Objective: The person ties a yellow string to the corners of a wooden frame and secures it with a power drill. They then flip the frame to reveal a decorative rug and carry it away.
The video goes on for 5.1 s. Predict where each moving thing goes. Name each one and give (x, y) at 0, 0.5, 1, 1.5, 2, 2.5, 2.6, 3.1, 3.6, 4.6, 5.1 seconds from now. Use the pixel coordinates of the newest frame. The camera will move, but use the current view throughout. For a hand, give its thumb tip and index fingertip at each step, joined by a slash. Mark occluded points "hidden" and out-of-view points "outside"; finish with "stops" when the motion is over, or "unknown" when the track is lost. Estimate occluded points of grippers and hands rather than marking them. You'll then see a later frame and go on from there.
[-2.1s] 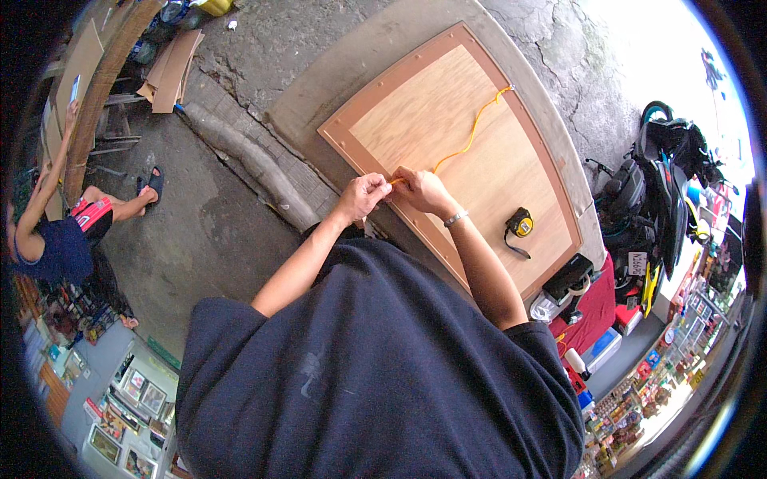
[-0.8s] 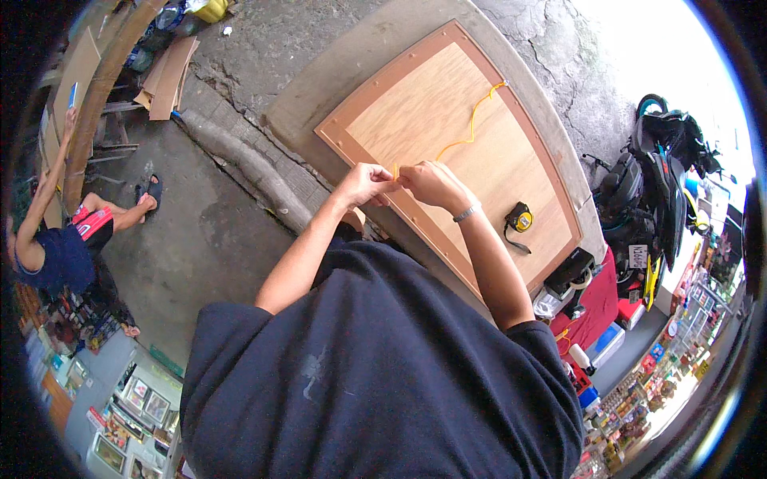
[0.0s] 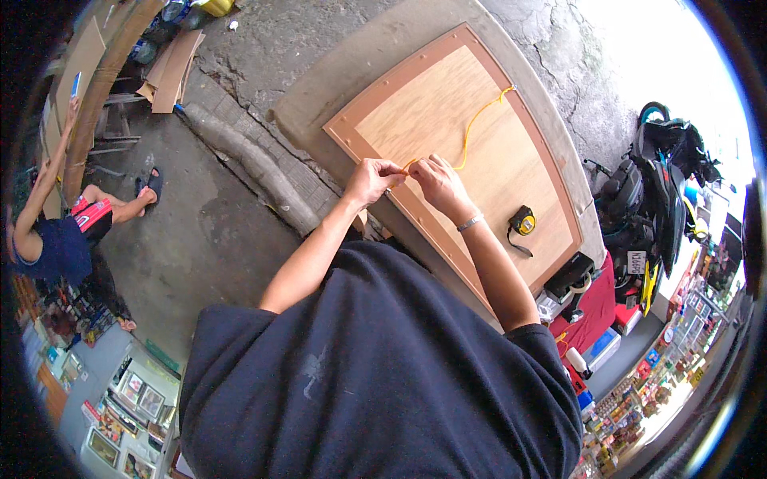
yellow string: (464, 156) (451, 143) (457, 150) (459, 149) (463, 132) (421, 97) (421, 89) (430, 106) (445, 112) (457, 137) (449, 132)
small strip of masking tape: hidden hidden hidden hidden hidden hidden hidden hidden (558, 277) (439, 218) (404, 180)
left hand: (405, 178)/(405, 174) (407, 175)/(405, 173) (403, 171)/(400, 166) (396, 179)/(394, 182) (413, 182)/(408, 182) (391, 103)/(386, 97) (392, 101)/(385, 93) (361, 141)/(352, 140) (389, 176)/(380, 174) (408, 186)/(409, 180) (401, 180)/(405, 178)
right hand: (414, 176)/(414, 173) (410, 170)/(411, 170) (408, 172)/(411, 172) (408, 175)/(411, 175) (424, 172)/(429, 169) (414, 248)/(421, 253) (393, 272)/(400, 282) (438, 287)/(430, 287) (556, 282)/(550, 278) (449, 221)/(449, 216) (408, 179)/(410, 182)

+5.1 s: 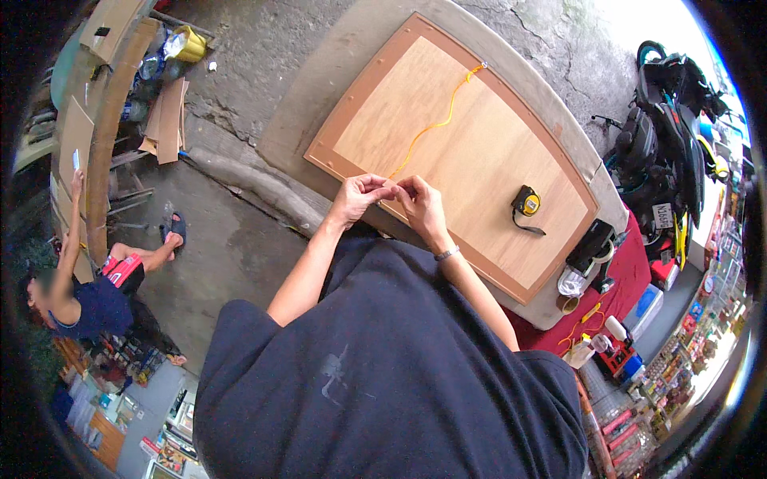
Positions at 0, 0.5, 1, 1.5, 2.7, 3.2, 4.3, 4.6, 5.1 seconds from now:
yellow string: (427, 129) (425, 137) (424, 139) (443, 143) (455, 138) (455, 139) (455, 140) (451, 131) (436, 128)
left hand: (390, 188)/(394, 185) (382, 190)/(385, 186) (383, 190)/(387, 187) (395, 189)/(398, 188) (406, 185)/(401, 180) (405, 184)/(404, 186) (405, 187)/(399, 185) (399, 182)/(392, 177) (388, 194)/(385, 194)
right hand: (395, 187)/(399, 188) (384, 189)/(391, 189) (385, 187)/(393, 188) (409, 181)/(405, 169) (418, 189)/(411, 185) (417, 195)/(411, 191) (408, 177)/(417, 179) (406, 178)/(410, 177) (394, 192)/(391, 187)

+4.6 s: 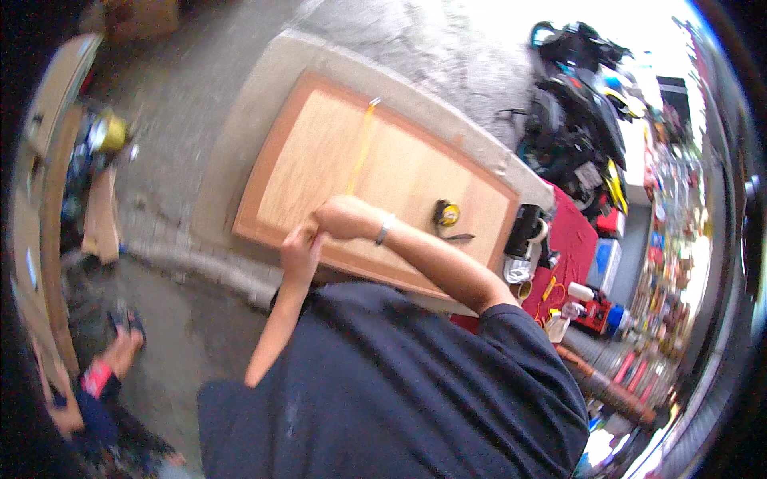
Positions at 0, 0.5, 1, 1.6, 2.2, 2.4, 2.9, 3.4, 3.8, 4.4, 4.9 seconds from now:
yellow string: (356, 174) (342, 175) (354, 178) (350, 176) (302, 171) (295, 172) (294, 185) (328, 171) (350, 170) (330, 174) (332, 176)
small strip of masking tape: hidden hidden hidden hidden hidden (510, 243) (508, 265) (467, 230) (404, 158) (351, 117) (350, 122)
left hand: (321, 233)/(314, 231) (314, 247)/(312, 249) (317, 238)/(317, 241) (318, 226)/(316, 227) (273, 224)/(270, 223) (269, 222)/(264, 222) (279, 224)/(277, 227) (330, 158)/(311, 154) (358, 126)/(349, 123) (348, 121)/(345, 109) (349, 122)/(351, 120)
right hand: (327, 228)/(329, 226) (319, 244)/(315, 240) (330, 235)/(316, 235) (322, 220)/(328, 214) (522, 254)/(519, 254) (513, 245)/(508, 244) (510, 268)/(508, 269) (466, 234)/(466, 232) (406, 164)/(404, 158) (356, 115)/(356, 123) (351, 119)/(356, 129)

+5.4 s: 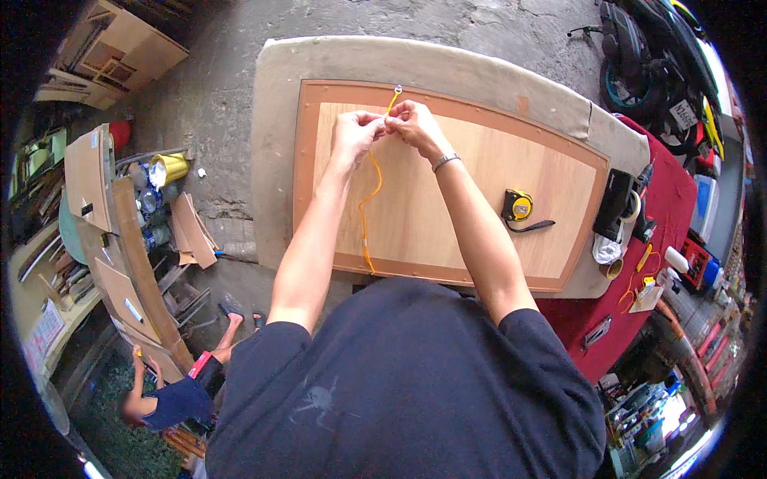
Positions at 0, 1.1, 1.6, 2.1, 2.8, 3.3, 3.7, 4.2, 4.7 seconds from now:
yellow string: (378, 189) (366, 243) (377, 188) (357, 210) (319, 170) (332, 177) (320, 161) (334, 159) (342, 165)
black and red cordless drill: (642, 201) (642, 201) (642, 201) (642, 201) (642, 201) (629, 181) (659, 198) (646, 280) (479, 124)
left hand: (384, 119)/(384, 121) (387, 121)/(381, 127) (385, 116)/(381, 125) (372, 137)/(369, 131) (309, 186)/(305, 188) (327, 202)/(325, 203) (318, 174)/(299, 175) (328, 169)/(296, 145) (330, 178)/(301, 149)
right hand: (385, 118)/(390, 116) (389, 107)/(389, 121) (394, 119)/(391, 121) (359, 121)/(360, 126) (606, 239)/(602, 238) (629, 207)/(639, 192) (652, 209)/(658, 207) (626, 280)/(625, 275) (480, 148)/(480, 132)

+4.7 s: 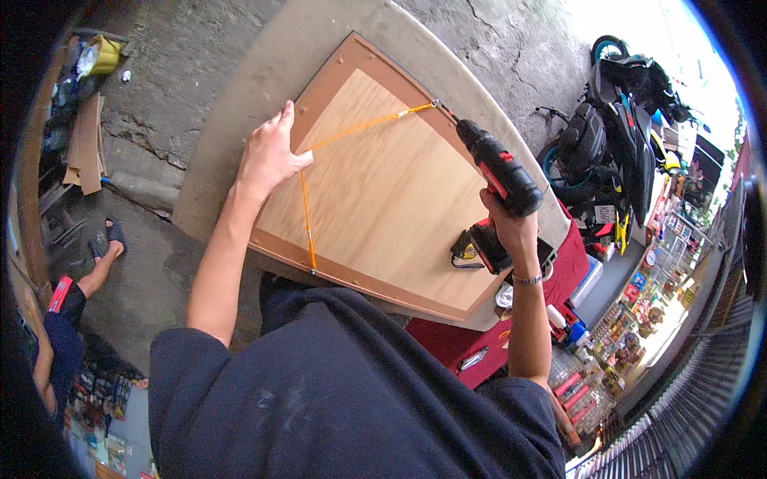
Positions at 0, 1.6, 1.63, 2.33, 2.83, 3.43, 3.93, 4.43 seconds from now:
black and red cordless drill: (501, 180) (528, 118) (527, 119) (516, 133) (514, 128) (516, 133) (516, 122) (461, 304)
right hand: (485, 196)/(490, 182) (542, 147)/(542, 116) (540, 147)/(543, 118) (536, 145)/(526, 124) (537, 135)/(530, 114) (539, 123)/(535, 109) (538, 120)/(528, 105) (470, 320)/(471, 282)

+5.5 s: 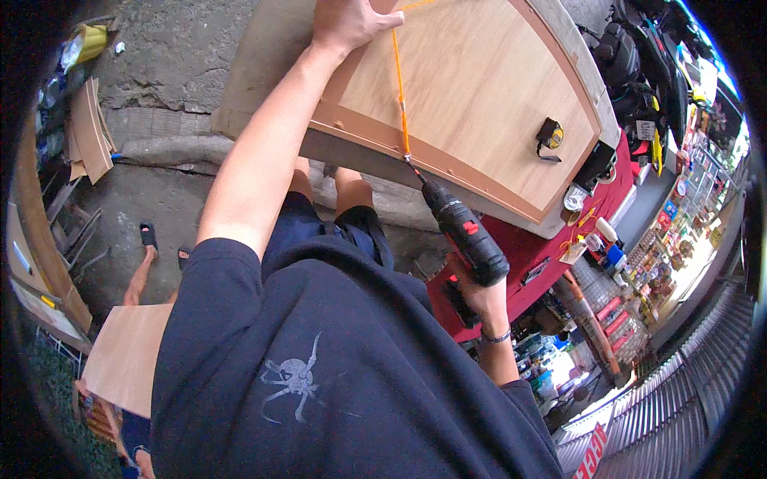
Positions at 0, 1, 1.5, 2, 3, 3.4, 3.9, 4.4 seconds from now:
yellow string: (395, 42) (392, 52) (395, 51) (408, 14) (521, 71) stops
black and red cordless drill: (467, 237) (464, 237) (455, 243) (484, 276) (589, 199) stops
yellow and black tape measure: (550, 134) (550, 134) (550, 134) (550, 134) (550, 134) (558, 169) (571, 210) (564, 208)
brown tape roll: hidden hidden hidden hidden (552, 206) (550, 203) (554, 232) (543, 243)
left hand: (402, 14)/outside (403, 12)/outside (403, 13)/outside (390, 10)/outside (522, 129)/(541, 96) (543, 177)/(550, 152) (554, 213)/(568, 200) (552, 211)/(567, 190)
right hand: (450, 261)/(460, 237) (467, 253)/(474, 241) (469, 253)/(474, 238) (495, 288)/(502, 274) (579, 206)/(591, 204) (561, 211)/(576, 203) (570, 243)/(574, 239) (559, 249)/(563, 243)

